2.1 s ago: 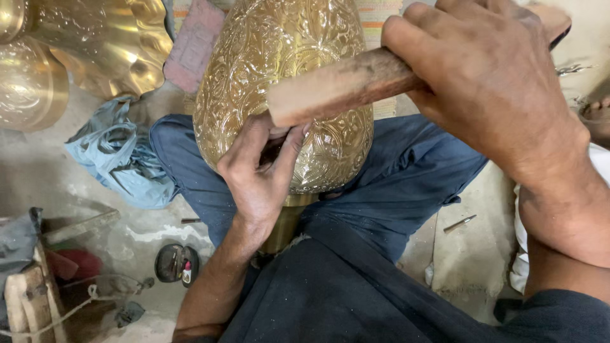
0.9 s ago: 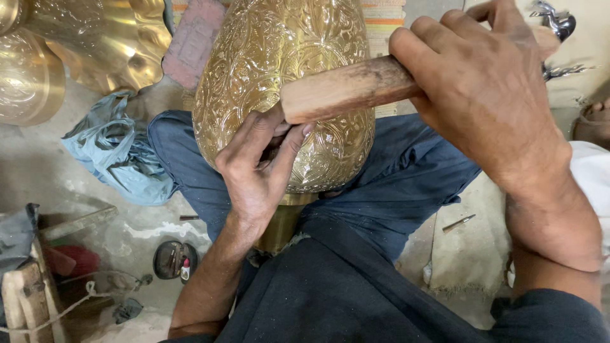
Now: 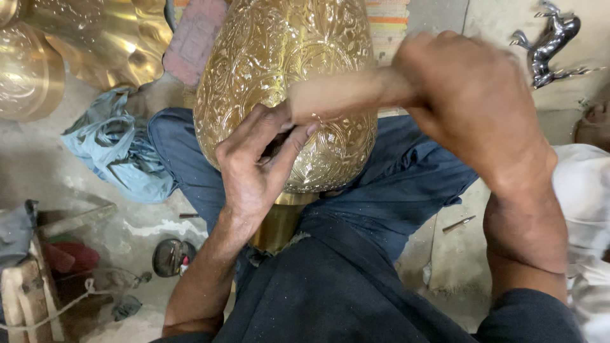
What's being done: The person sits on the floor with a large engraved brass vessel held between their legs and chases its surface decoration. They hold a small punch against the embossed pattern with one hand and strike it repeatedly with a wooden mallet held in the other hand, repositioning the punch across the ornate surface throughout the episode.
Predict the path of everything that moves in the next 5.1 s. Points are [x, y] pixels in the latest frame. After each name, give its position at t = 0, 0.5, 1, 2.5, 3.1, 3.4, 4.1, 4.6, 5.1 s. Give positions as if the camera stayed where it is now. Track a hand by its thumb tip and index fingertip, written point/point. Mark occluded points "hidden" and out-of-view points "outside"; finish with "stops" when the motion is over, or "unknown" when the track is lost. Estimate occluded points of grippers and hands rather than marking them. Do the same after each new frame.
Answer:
wooden mallet stick: [400, 87] [445, 47] [407, 79] [381, 83] [413, 43] [369, 82] [393, 61] [370, 82] [372, 80]
small metal punch: [289, 127] [303, 114] [312, 114] [307, 123] [315, 113] [312, 121] [317, 111] [313, 122] [310, 116]
left hand: [311, 128]/[298, 102] [313, 130]/[302, 96] [314, 130]/[310, 103] [314, 138]/[309, 110] stops
right hand: [410, 96]/[419, 62] [404, 79]/[433, 57] [398, 82]/[413, 58] [387, 82]/[390, 61] [379, 77]/[393, 62] [375, 82]/[385, 63] [377, 84]/[387, 62] [381, 85]/[388, 66] [373, 85]/[384, 65]

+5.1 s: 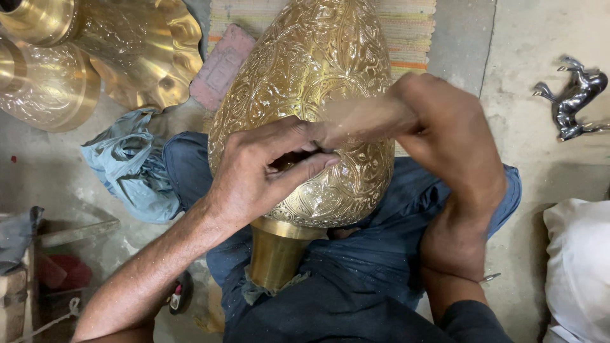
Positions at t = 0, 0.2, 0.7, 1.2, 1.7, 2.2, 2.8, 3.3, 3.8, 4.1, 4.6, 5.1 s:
wooden mallet stick: [391, 115] [465, 91] [437, 92] [392, 115] [423, 101] [457, 76] [472, 74] [407, 122] [396, 121] [399, 114] [411, 132] [451, 96]
small metal punch: [324, 146] [333, 139] [332, 142] [328, 149] [336, 144] [337, 144] [337, 145] [332, 151] [323, 156] [335, 148] [328, 144] [329, 143]
right hand: [391, 120]/[403, 101] [405, 90]/[429, 79] [404, 90]/[415, 91] [392, 117]/[408, 91] [394, 110]/[406, 102] [391, 115]/[404, 99] [389, 119]/[405, 96] [397, 101]/[424, 79] [396, 116]/[410, 110] [411, 109]/[415, 91] [412, 143]/[423, 123] [423, 127]/[443, 109]

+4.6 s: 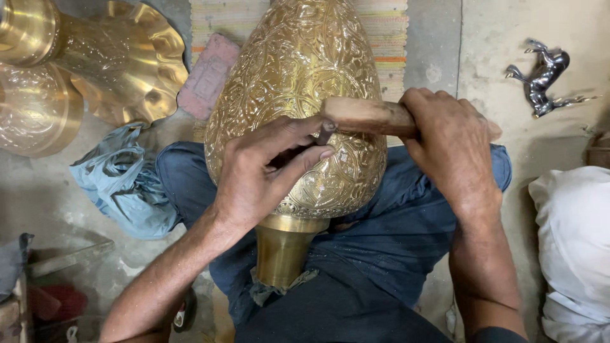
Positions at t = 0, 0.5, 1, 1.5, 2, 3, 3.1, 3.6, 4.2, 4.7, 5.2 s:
wooden mallet stick: [400, 119] [434, 79] [407, 115] [405, 119] [409, 120] [415, 100] [404, 117] [405, 108] [404, 118] [409, 119] [413, 100]
right hand: [402, 130]/[410, 109] [411, 111]/[428, 93] [406, 131]/[423, 110] [409, 130]/[416, 107] [411, 126]/[417, 101] [407, 122]/[426, 96] [409, 126]/[423, 101] [413, 125]/[425, 104] [411, 125]/[420, 100] [419, 128]/[422, 100] [400, 117]/[416, 92]

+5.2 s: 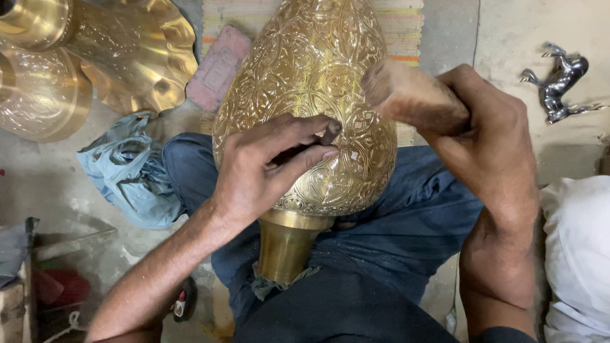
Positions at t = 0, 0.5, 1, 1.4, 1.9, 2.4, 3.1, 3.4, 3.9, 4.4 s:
wooden mallet stick: [427, 100] [461, 38] [436, 57] [403, 108] [416, 109] [424, 99] [402, 107] [403, 108] [413, 92] [405, 96]
small metal punch: [330, 134] [321, 133] [322, 132] [321, 139] [328, 134] [330, 135] [318, 139] [320, 135] stops
left hand: [328, 156]/[326, 126] [324, 153]/[316, 125] [323, 153]/[318, 124] [324, 155]/[322, 127] [327, 157]/[325, 122] [327, 158]/[325, 127] [319, 154]/[313, 125] [319, 156]/[314, 125] stops
right hand: [413, 117]/[431, 92] [407, 87]/[419, 78] [399, 103]/[418, 93] [412, 115]/[422, 90] [407, 118]/[429, 105] [406, 117]/[423, 103] [405, 109]/[412, 85] [404, 118]/[415, 89] [406, 118]/[422, 93] [406, 124]/[416, 99]

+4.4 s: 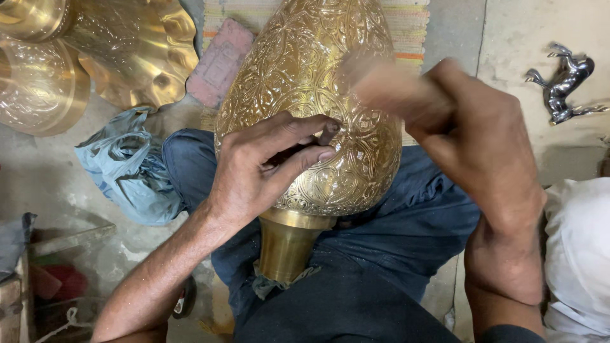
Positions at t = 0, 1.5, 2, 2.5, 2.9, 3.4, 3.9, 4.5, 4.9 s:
wooden mallet stick: [412, 95] [429, 93] [404, 116] [403, 121] [406, 125] [418, 126] [422, 66] [399, 35] [400, 51]
small metal punch: [328, 134] [329, 136] [329, 138] [324, 143] [323, 145] [268, 121] [314, 112] [314, 110] [316, 118]
left hand: [326, 156]/[322, 127] [322, 158]/[322, 128] [324, 158]/[321, 132] [323, 158]/[324, 133] [323, 161]/[324, 137] [271, 120]/[261, 96] [324, 132]/[311, 100] stops
right hand: [412, 123]/[423, 98] [409, 123]/[426, 94] [411, 131]/[426, 103] [420, 133]/[426, 105] [415, 133]/[432, 109] [423, 138]/[425, 109] [409, 75]/[409, 48] [392, 64]/[398, 42] [393, 56]/[407, 38]

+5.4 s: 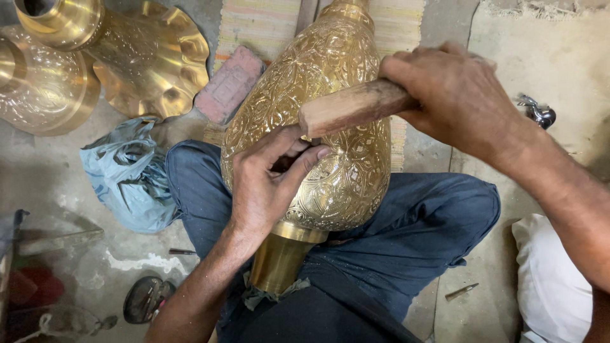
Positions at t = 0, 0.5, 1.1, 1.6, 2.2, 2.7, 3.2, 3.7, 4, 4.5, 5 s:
wooden mallet stick: [393, 94] [402, 91] [391, 82] [397, 99] [387, 75] [389, 99] [393, 99] [387, 96] [384, 80] [395, 105] [400, 106]
left hand: [322, 154]/[310, 125] [323, 155]/[314, 124] [322, 155]/[309, 140] [321, 155]/[309, 137] [319, 155]/[311, 125] [318, 159]/[310, 134] [319, 157]/[308, 132] [317, 157]/[309, 132] [318, 161]/[308, 134] stops
right hand: [385, 99]/[395, 81] [394, 103]/[398, 79] [392, 111]/[400, 85] [393, 104]/[396, 76] [389, 105]/[401, 83] [396, 109]/[400, 78] [388, 109]/[397, 84] [394, 110]/[400, 84] [393, 115]/[401, 92] [397, 108]/[401, 81] [399, 112]/[398, 83]

